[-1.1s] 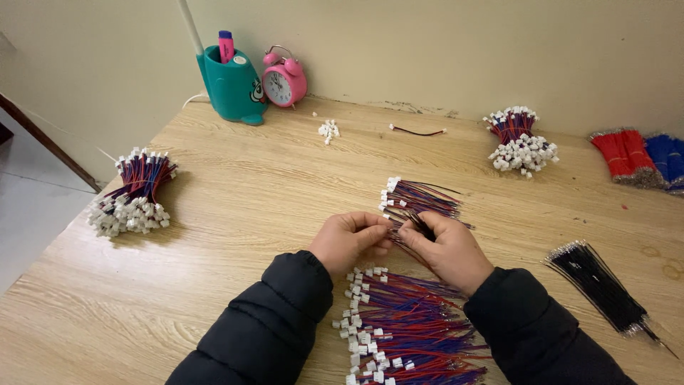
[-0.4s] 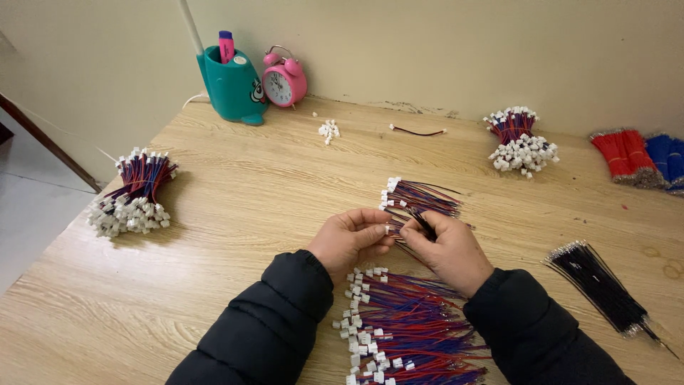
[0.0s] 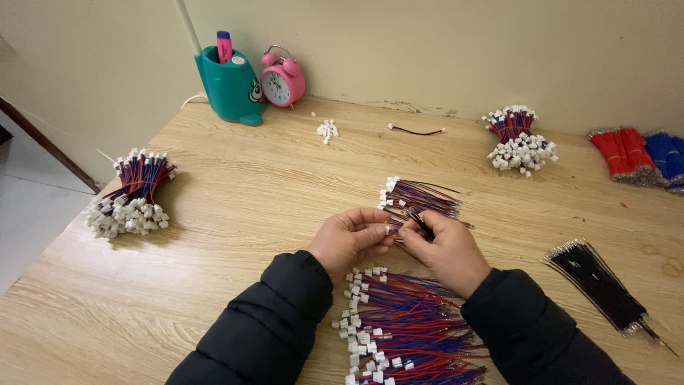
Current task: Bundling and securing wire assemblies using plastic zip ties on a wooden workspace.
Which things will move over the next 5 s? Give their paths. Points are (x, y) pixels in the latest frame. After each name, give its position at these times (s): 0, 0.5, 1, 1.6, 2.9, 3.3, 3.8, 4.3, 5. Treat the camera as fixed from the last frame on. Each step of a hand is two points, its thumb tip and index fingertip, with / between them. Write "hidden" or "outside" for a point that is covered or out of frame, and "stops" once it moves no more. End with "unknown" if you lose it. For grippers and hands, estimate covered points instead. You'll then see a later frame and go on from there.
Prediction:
small bunch of black wires: (421, 224) (418, 219) (405, 259) (408, 247) (420, 226) (419, 228) (413, 223) (406, 235) (418, 228)
red-blue wire assembly with white connector: hidden hidden hidden (398, 254) (394, 234) (396, 233) (397, 233) (383, 230) hidden
left hand: (384, 231)/(386, 218) (385, 227)/(386, 214) (374, 229)/(381, 218) (392, 259)/(395, 243) (382, 231)/(386, 223) (384, 231)/(387, 224) (387, 231)/(390, 224) (384, 269)/(382, 255) (378, 260)/(379, 258)
right hand: (402, 235)/(403, 234) (409, 219)/(406, 227) (396, 270)/(403, 264) (404, 250)/(406, 256) (407, 233)/(404, 235) (404, 237)/(405, 239) (409, 222)/(409, 238) (400, 239)/(397, 239) (410, 232)/(408, 235)

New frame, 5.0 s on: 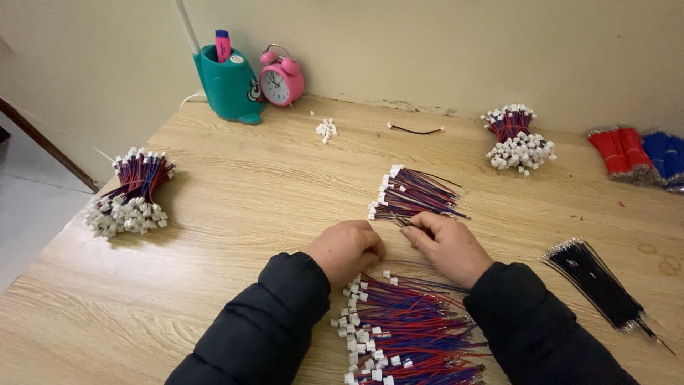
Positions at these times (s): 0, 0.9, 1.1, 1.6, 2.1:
red-blue wire assembly with white connector: (387, 261) (393, 239) (394, 235) stops
left hand: (377, 259)/(378, 256) (383, 240)/(386, 232) (383, 236)/(387, 226) (382, 232)/(384, 220) (383, 232)/(384, 219)

